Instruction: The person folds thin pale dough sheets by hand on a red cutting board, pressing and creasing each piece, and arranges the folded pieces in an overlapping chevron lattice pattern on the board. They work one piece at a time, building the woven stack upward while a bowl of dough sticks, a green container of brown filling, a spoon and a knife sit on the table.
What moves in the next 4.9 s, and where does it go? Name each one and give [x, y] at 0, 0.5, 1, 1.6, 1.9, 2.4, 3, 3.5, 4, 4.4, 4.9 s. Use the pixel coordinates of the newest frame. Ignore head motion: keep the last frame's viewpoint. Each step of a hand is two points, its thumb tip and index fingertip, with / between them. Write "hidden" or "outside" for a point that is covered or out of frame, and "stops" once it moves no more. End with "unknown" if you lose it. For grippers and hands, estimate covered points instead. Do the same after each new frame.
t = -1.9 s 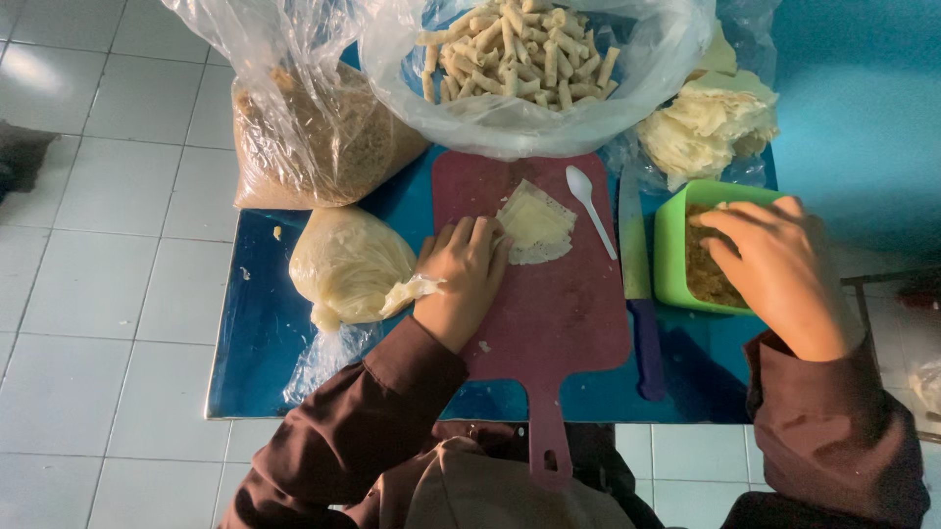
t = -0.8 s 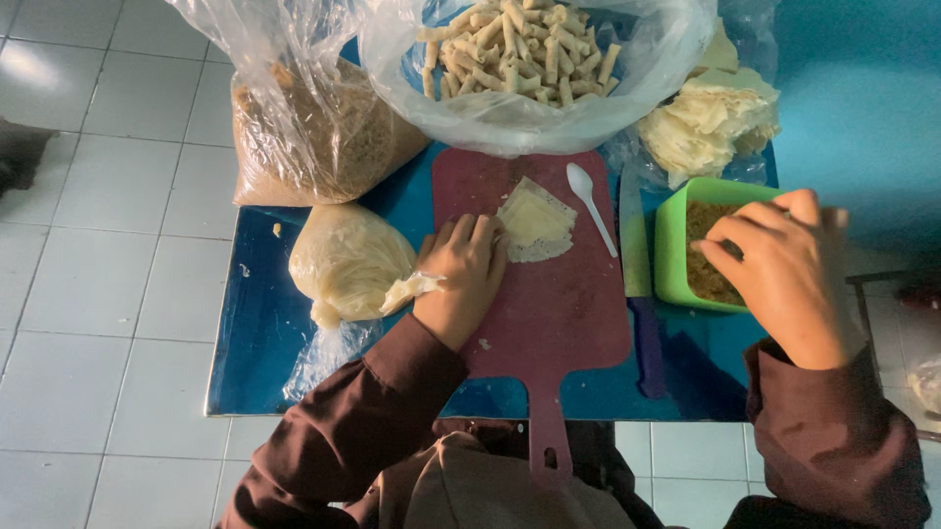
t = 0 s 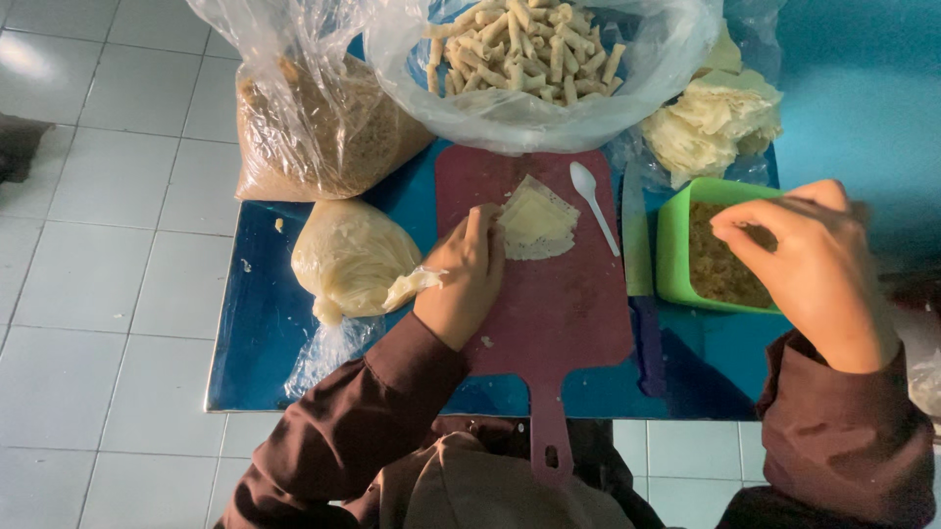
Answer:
left hand: [498, 233]/[492, 217] [506, 244]/[495, 203] [509, 245]/[498, 188] [512, 232]/[518, 197] [522, 251]/[537, 232] [517, 260]/[527, 244] [505, 270]/[513, 248] [512, 233]/[507, 222] [516, 239]/[515, 227] [513, 243]/[522, 224] [512, 233]/[514, 216]
right hand: [723, 228]/[728, 225] [535, 244]/[529, 233] [528, 239]/[527, 223] [565, 233]/[573, 227] [563, 247]/[575, 234] [550, 239]/[551, 227] [561, 266]/[539, 244] [535, 254]/[536, 237] [536, 240]/[538, 227] [547, 250]/[536, 236] [545, 234]/[545, 224]

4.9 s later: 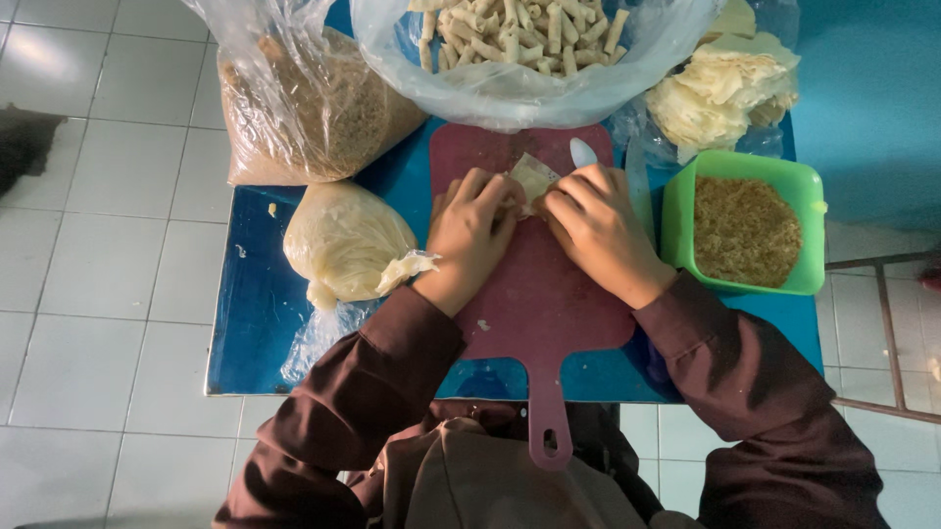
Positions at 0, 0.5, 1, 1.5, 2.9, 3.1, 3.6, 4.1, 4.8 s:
left hand: [515, 215]/[516, 198] [513, 217]/[518, 202] [505, 215]/[522, 172] [509, 219]/[521, 179] [539, 231]/[541, 212] [528, 224]/[529, 217] [510, 220]/[517, 196] [503, 208]/[484, 210] [517, 209]/[515, 194]
right hand: [549, 216]/[548, 206] [550, 223]/[543, 212] [548, 212]/[548, 204] [554, 202]/[542, 184] [747, 192]/[755, 183] [707, 222]/[709, 202] [733, 188]/[733, 183] [532, 209]/[529, 199] [538, 203]/[541, 196]

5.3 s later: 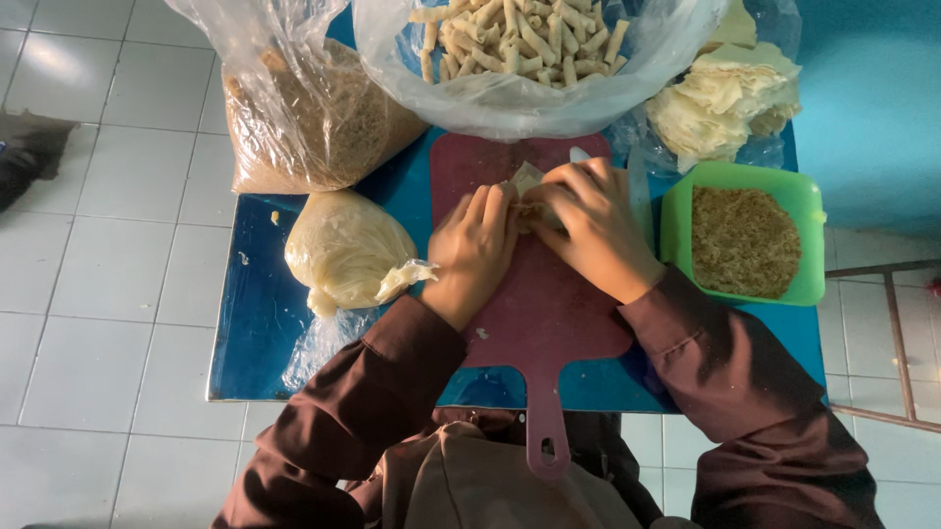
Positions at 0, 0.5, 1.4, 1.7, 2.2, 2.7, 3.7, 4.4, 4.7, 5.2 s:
left hand: [515, 212]/[507, 201] [511, 207]/[508, 197] [510, 229]/[517, 213] [516, 229]/[523, 208] [515, 232]/[524, 210] [516, 236]/[521, 215] [527, 201]/[520, 194] [527, 207]/[523, 196] [522, 201]/[519, 188] [517, 210]/[521, 194]
right hand: [538, 225]/[534, 202] [546, 207]/[544, 196] [562, 217]/[574, 204] [549, 211]/[555, 195] [543, 220]/[544, 204] [557, 224]/[534, 212] [538, 205]/[544, 193] [541, 215]/[540, 200] [540, 205]/[543, 193] [542, 200]/[545, 189]

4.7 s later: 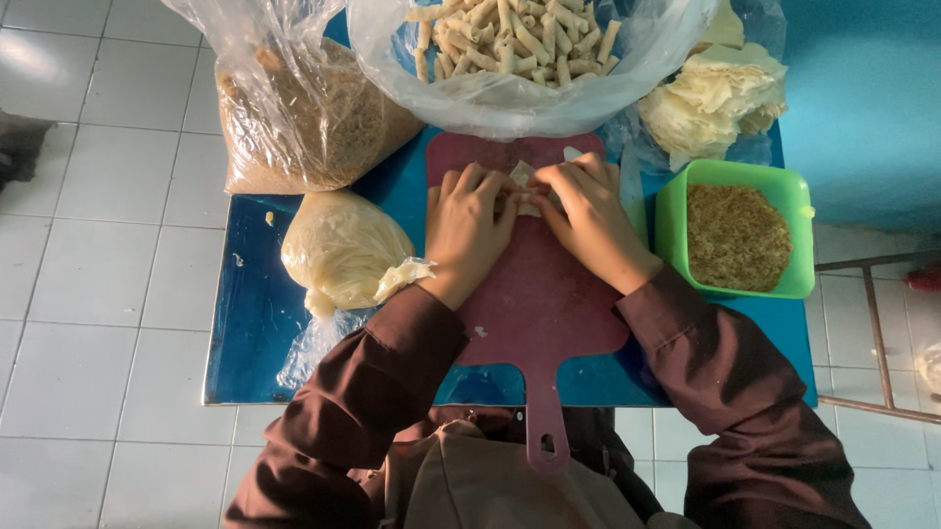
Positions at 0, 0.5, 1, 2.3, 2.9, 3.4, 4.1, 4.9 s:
thin pale dough sheet: [522, 181] [524, 181] [522, 177] [578, 109] hidden hidden hidden hidden
left hand: [516, 199]/[513, 187] [511, 209]/[515, 192] [503, 209]/[511, 179] [512, 194]/[493, 174] [520, 212]/[524, 201] [471, 203]/[470, 196] [508, 205]/[492, 197] [518, 200]/[507, 184]
right hand: [533, 203]/[537, 191] [536, 198]/[539, 188] [539, 198]/[537, 188] [593, 120]/[599, 104] [715, 253]/[717, 229] [713, 235]/[714, 228] [530, 200]/[534, 190] [540, 194]/[540, 185]

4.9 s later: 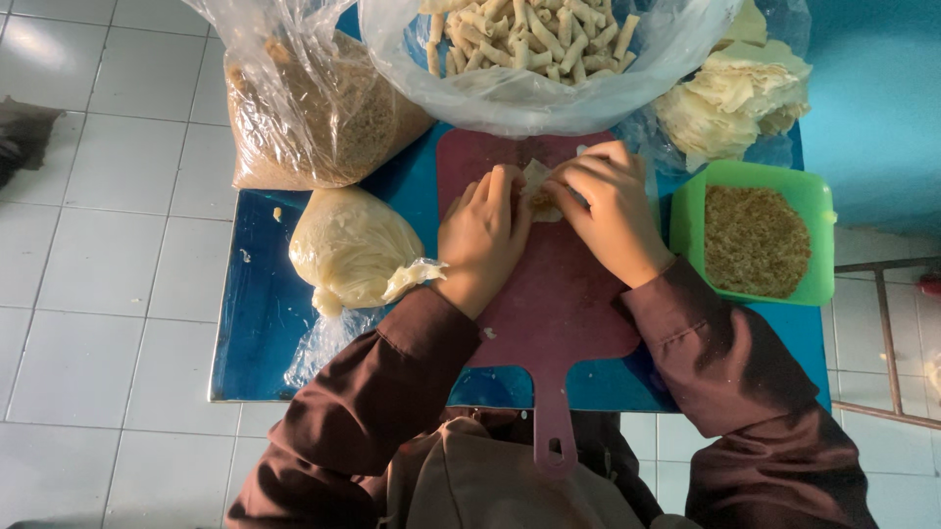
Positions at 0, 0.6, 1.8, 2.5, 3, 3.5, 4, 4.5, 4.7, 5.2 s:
left hand: [527, 198]/[517, 182] [518, 193]/[514, 179] [534, 206]/[536, 195] [514, 232]/[534, 211] [515, 232]/[535, 206] [515, 231]/[536, 207] [525, 204]/[522, 193] [532, 197]/[529, 186] [526, 193]/[521, 184] [526, 199]/[530, 184]
right hand: [550, 192]/[550, 183] [548, 203]/[551, 192] [575, 199]/[586, 190] [557, 198]/[561, 184] [557, 203]/[554, 191] [554, 210]/[542, 197] [553, 223]/[548, 201] [549, 199]/[551, 192] stops

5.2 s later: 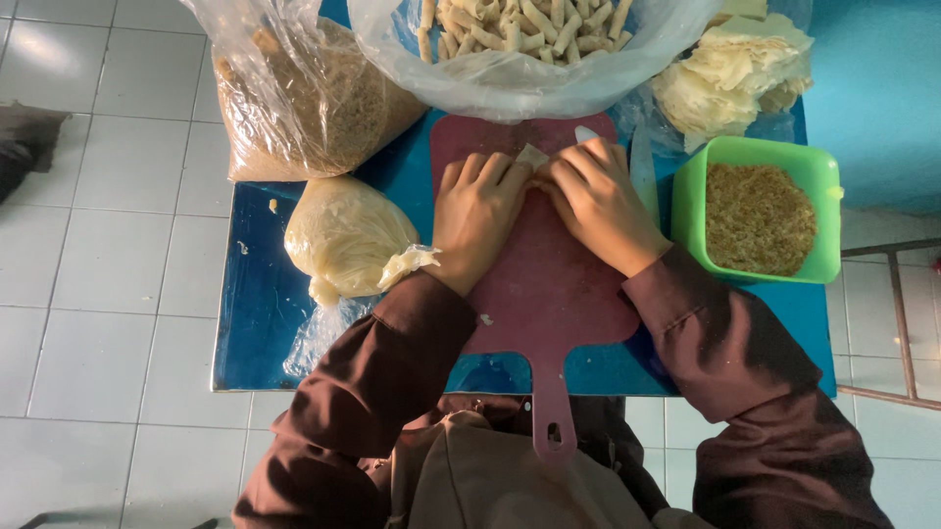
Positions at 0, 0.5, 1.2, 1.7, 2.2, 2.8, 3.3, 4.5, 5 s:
thin pale dough sheet: [532, 165] [535, 163] [531, 157] [530, 145] [522, 140] hidden hidden hidden hidden
left hand: [524, 186]/[528, 171] [525, 180]/[529, 168] [515, 181]/[523, 156] [525, 183]/[526, 143] [499, 171]/[497, 121] [502, 200]/[502, 152] [522, 223]/[532, 172] [518, 226]/[531, 183] [522, 228]/[533, 184]
right hand: [546, 189]/[544, 176] [550, 182]/[548, 171] [551, 172]/[546, 162] [550, 167]/[537, 145] [546, 158]/[533, 126] outside [715, 50]/[728, 24] [710, 31]/[727, 17] [717, 36]/[732, 17]

